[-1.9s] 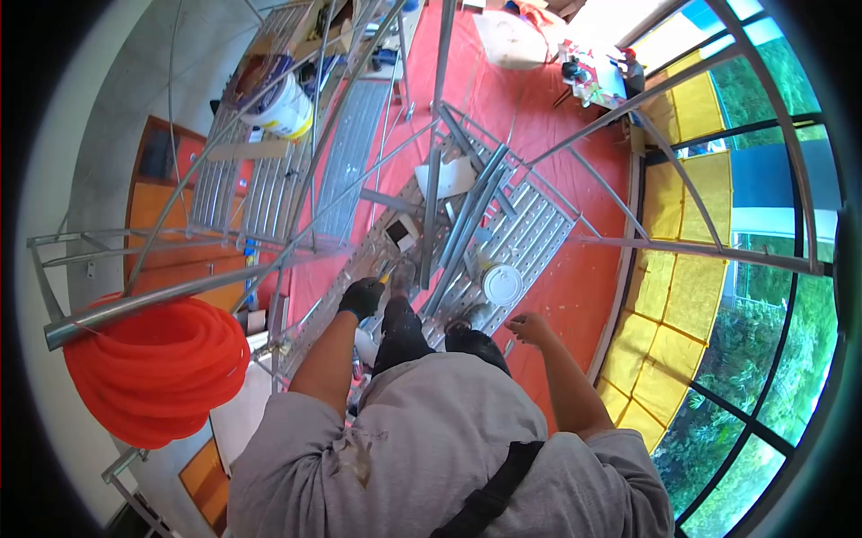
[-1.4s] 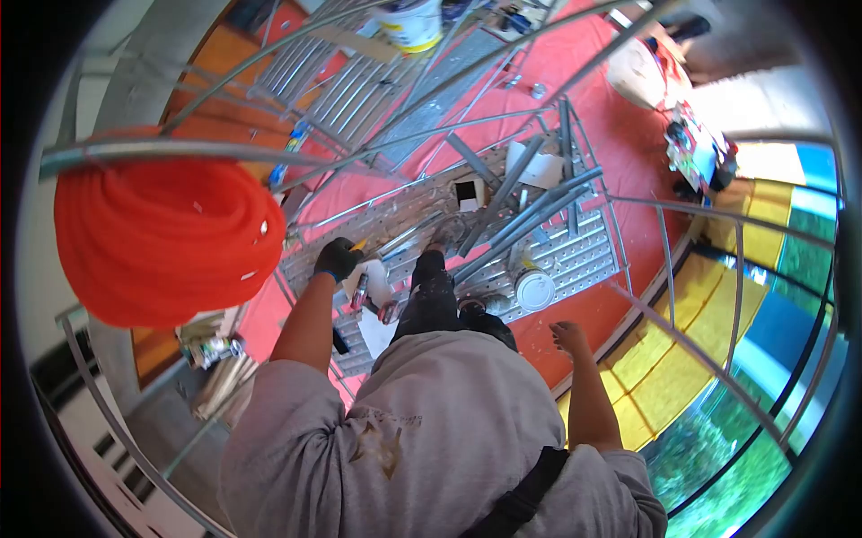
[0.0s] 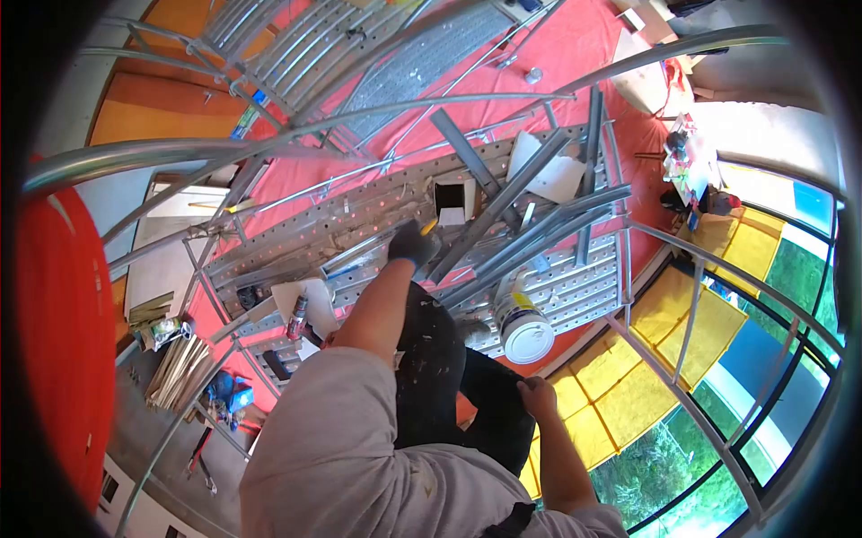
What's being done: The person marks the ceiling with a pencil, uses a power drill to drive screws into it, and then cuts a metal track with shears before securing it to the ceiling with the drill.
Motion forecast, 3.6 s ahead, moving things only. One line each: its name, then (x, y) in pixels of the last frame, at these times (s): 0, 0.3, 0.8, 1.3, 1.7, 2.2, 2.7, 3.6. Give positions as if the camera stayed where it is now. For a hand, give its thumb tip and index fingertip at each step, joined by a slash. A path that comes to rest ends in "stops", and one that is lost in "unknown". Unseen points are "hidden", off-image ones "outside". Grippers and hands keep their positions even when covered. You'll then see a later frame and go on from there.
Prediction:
yellow utility knife: (428, 227) (450, 211) (419, 202) (419, 202) (419, 202) (419, 202) (419, 202) hidden
left hand: (429, 238)/(419, 229) (445, 218)/(437, 206) (359, 278)/(356, 273) (354, 274)/(352, 266) (369, 268)/(367, 270) (426, 243)/(431, 227) unknown
right hand: (519, 383)/(526, 384) (526, 371)/(531, 376) (530, 361)/(535, 367) (535, 358)/(539, 364) (537, 358)/(542, 363) (521, 368)/(533, 358) unknown

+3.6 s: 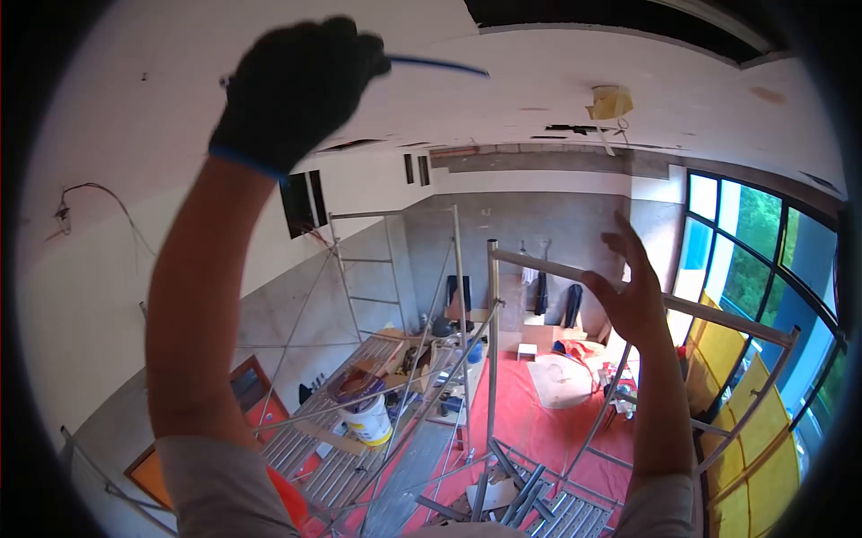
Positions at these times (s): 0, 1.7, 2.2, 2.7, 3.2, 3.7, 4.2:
blue hacksaw blade: (364, 62) outside outside outside outside outside outside
left hand: (380, 67)/(357, 57) outside outside outside outside outside outside
right hand: (584, 279)/(618, 213) (569, 374)/(569, 332) (578, 392)/(576, 354) (589, 400)/(587, 365) (591, 410)/(590, 376) (594, 424)/(594, 391) (590, 437)/(593, 409)

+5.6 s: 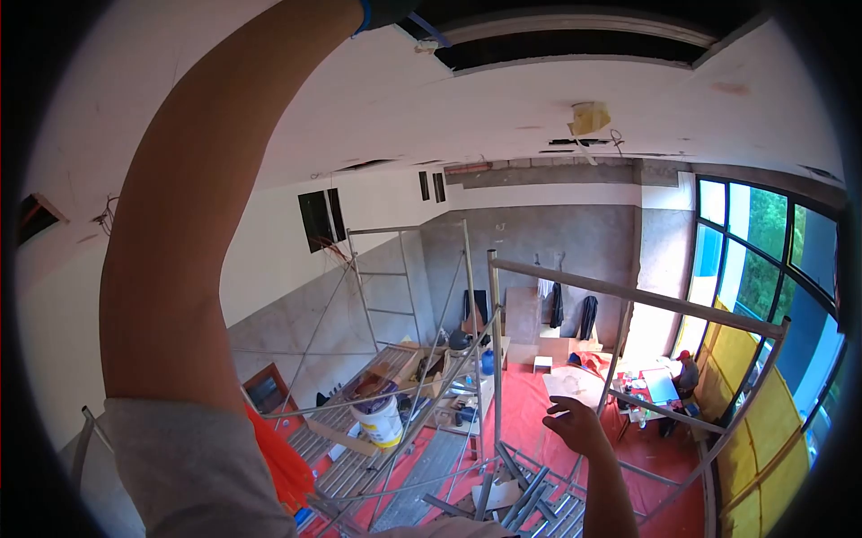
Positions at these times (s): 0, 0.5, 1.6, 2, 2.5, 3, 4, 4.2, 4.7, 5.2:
blue hacksaw blade: (420, 23) (427, 22) (416, 21) (442, 53) (425, 30) (427, 33) (427, 32) (433, 45) (382, 80) (336, 120)
left hand: outside outside outside (418, 11)/(405, 14) outside outside (404, 2)/(394, 6) (406, 0)/(395, 5) (396, 13)/(386, 18) (350, 126)/(352, 117)
right hand: (544, 424)/(553, 402) (543, 430)/(551, 410) (526, 432)/(531, 412) (529, 435)/(535, 415) (547, 432)/(552, 415) (519, 431)/(523, 412) (519, 439)/(524, 423) (523, 440)/(528, 425) (516, 416)/(520, 396) (501, 279)/(504, 269)

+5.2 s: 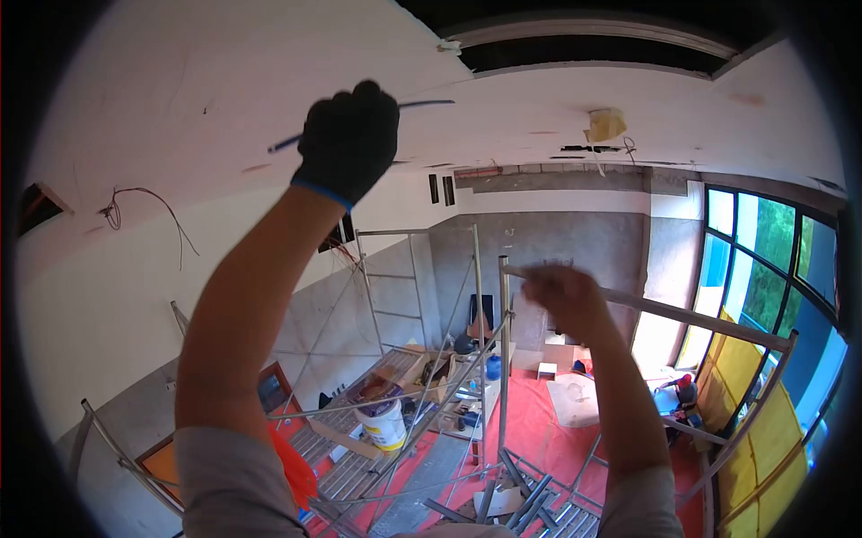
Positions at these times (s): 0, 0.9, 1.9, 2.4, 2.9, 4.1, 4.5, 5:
blue hacksaw blade: (358, 116) hidden (323, 169) (394, 35) (389, 43) (419, 53) (399, 62) (379, 39)
left hand: (373, 123)/(375, 113) (380, 503)/(379, 494) (339, 174)/(341, 163) (407, 45)/(395, 46) (417, 55)/(410, 51) (392, 63)/(395, 48) (278, 209)/(277, 149) (324, 390)/(312, 364)
right hand: (524, 288)/(527, 278) (481, 111)/(489, 117) (397, 175)/(403, 186) (467, 69)/(440, 77) (427, 51)/(415, 48) (415, 49)/(414, 49) (405, 47)/(410, 48) (424, 40)/(421, 36)

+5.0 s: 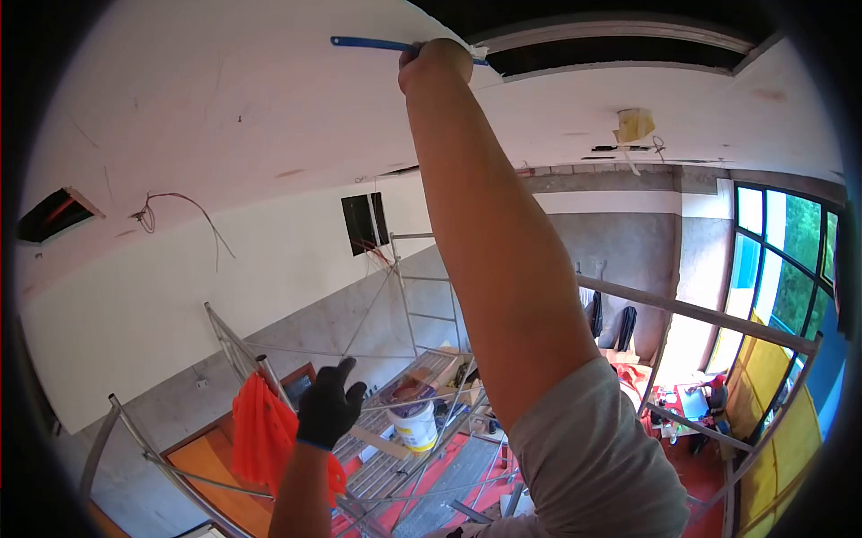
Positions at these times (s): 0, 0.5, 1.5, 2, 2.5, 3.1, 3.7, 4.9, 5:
blue hacksaw blade: (408, 48) (407, 33) (466, 146) (495, 126) (477, 109) (478, 137) (456, 158) (413, 131) (414, 133)
left hand: (360, 389)/(349, 364) (377, 433)/(369, 413) (406, 518)/(404, 508) (403, 499)/(402, 496) (406, 480)/(404, 477) (395, 469)/(392, 461) (461, 159)/(450, 145) (472, 72)/(471, 74) (483, 71)/(481, 74)
right hand: (452, 49)/(449, 44) (452, 42)/(444, 38) (472, 114)/(465, 111) (493, 83)/(495, 96) (481, 59)/(483, 72) (487, 99)/(474, 101) (470, 196)/(473, 195) (597, 44)/(608, 5) (597, 45)/(606, 6)

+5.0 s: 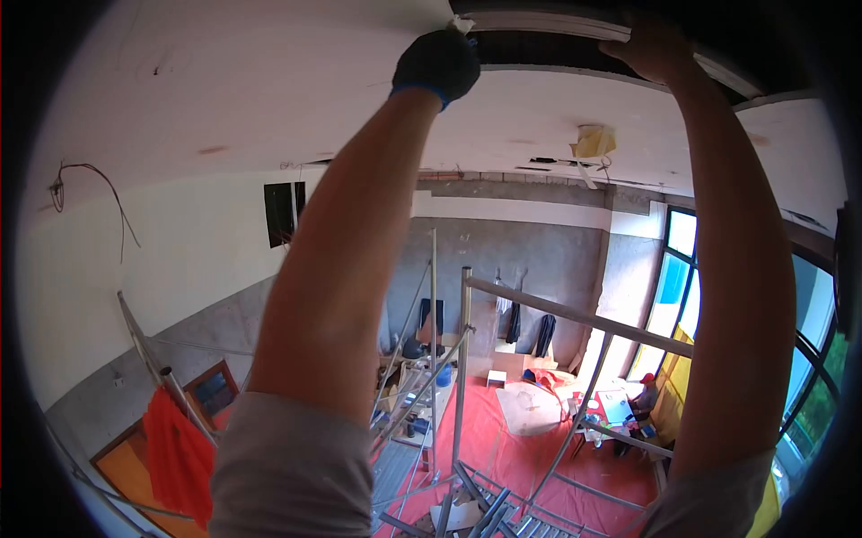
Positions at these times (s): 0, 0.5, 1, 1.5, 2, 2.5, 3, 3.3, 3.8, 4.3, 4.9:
blue hacksaw blade: (358, 111) (361, 124) (374, 117) (414, 74) (456, 36) (369, 114) (451, 34) (447, 77) (441, 145) (461, 148) (446, 44)
left hand: (459, 50)/(453, 54) (445, 49)/(435, 49) (456, 51)/(452, 51) (450, 46)/(439, 48) (455, 56)/(451, 53) (449, 46)/(443, 41) (449, 47)/(439, 47) (454, 46)/(444, 50) (468, 53)/(469, 57) (475, 56)/(466, 55) (447, 55)/(440, 61)

